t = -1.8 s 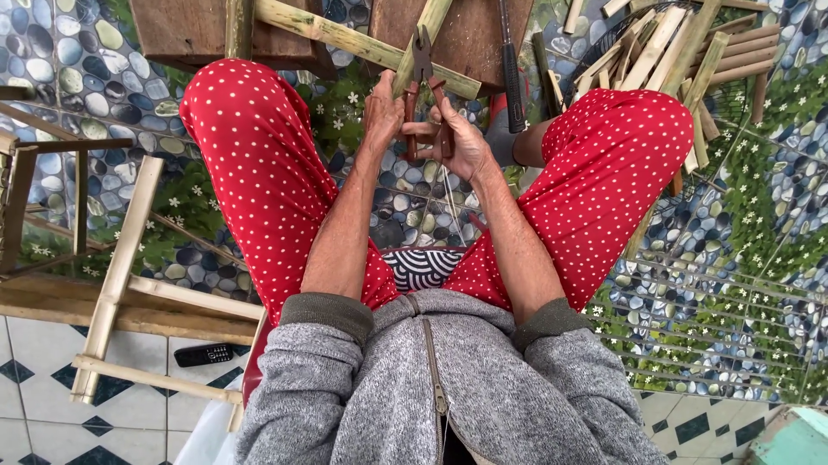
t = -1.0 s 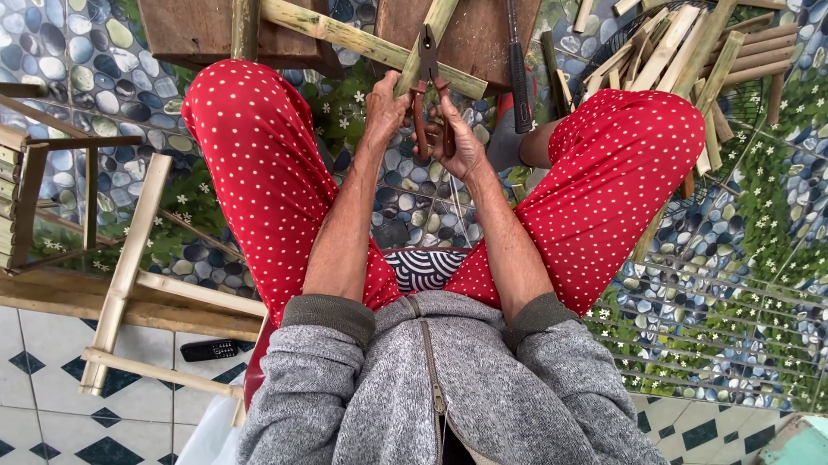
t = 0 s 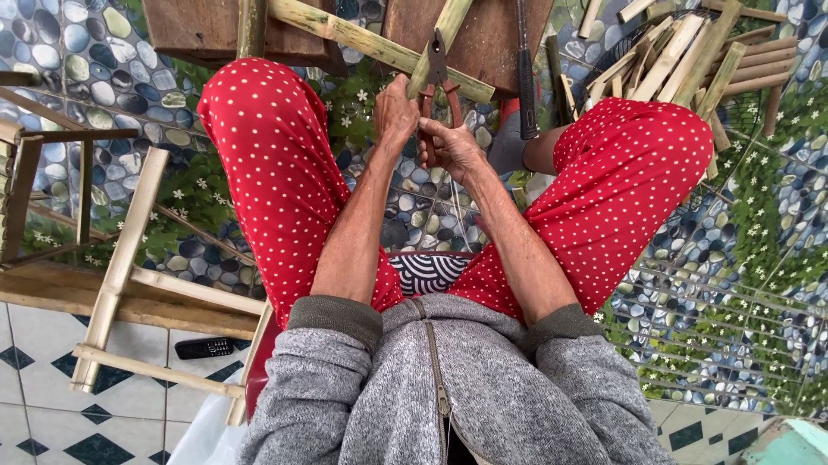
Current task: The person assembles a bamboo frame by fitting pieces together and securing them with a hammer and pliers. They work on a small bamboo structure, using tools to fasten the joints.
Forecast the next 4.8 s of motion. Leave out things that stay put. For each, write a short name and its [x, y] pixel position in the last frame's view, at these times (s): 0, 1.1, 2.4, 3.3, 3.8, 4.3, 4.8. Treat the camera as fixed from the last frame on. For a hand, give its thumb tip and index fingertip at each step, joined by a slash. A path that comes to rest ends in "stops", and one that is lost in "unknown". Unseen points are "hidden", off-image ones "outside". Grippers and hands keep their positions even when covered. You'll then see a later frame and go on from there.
left hand: [408, 103]/[408, 95] [413, 100]/[410, 96] [394, 12]/[376, 4] [392, 16]/outside [400, 29]/outside [386, 6]/outside outside
right hand: [419, 121]/[423, 135] [418, 115]/[421, 133] [422, 113]/[425, 114] [430, 111]/[428, 122] [434, 103]/[422, 116] [441, 99]/[431, 112] [421, 100]/[420, 115]

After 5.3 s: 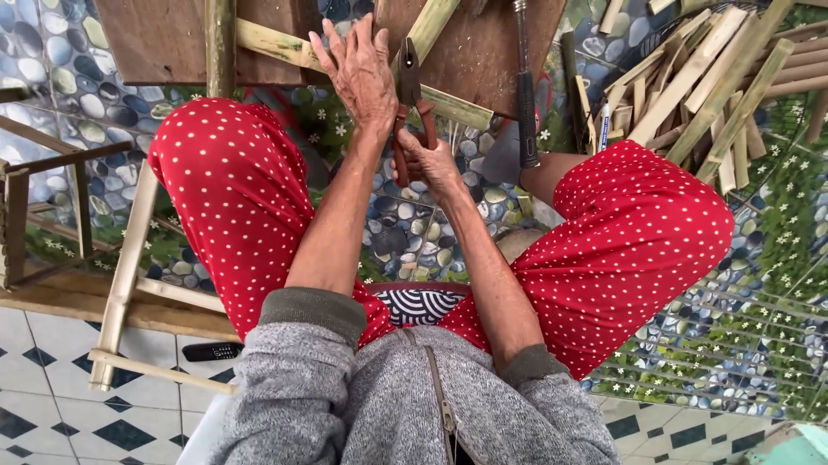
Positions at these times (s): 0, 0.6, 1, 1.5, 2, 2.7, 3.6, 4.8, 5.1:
pliers with red-brown handles: [411, 105] [414, 103] [413, 109] [417, 109] [426, 114] [418, 89] [421, 94] [433, 64] [435, 69]
left hand: [385, 34]/[367, 17] [378, 30]/[366, 25] [370, 32]/[367, 24] [386, 60]/[370, 21] [411, 96]/[379, 20] [398, 24]/[381, 28] [373, 28]/[378, 12] [371, 22]/outside [374, 14]/[381, 10]
right hand: [400, 133]/[402, 151] [401, 136]/[400, 145] [399, 136]/[402, 151] [403, 139]/[406, 134] [392, 142]/[405, 136] [396, 151]/[435, 127] [405, 147]/[453, 116] [445, 143]/[468, 95] [441, 150]/[472, 100]

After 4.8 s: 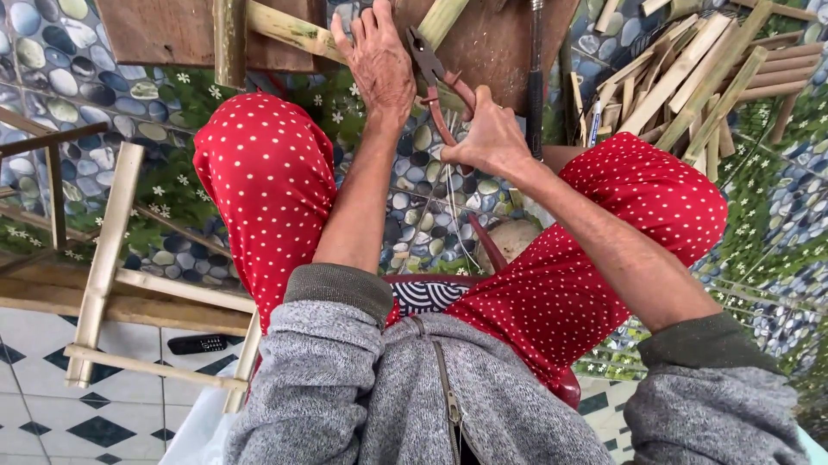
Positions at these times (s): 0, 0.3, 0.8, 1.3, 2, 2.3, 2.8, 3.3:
pliers with red-brown handles: [437, 81] [439, 87] [440, 90] [441, 99] [451, 97] [494, 97] [511, 98] [491, 79]
left hand: [375, 35]/[383, 11] [380, 29]/[388, 25] [406, 73]/[398, 49] [410, 94]/[405, 73] [397, 92]/[403, 69] [403, 90]/[406, 67] [401, 89]/[403, 63] [403, 102]/[404, 77]
right hand: [447, 159]/[470, 113] [442, 165]/[474, 118] [447, 153]/[475, 107] [463, 117]/[475, 115] [481, 116]/[486, 124] [521, 107]/[524, 127] [535, 98]/[530, 111] [528, 82]/[521, 82]

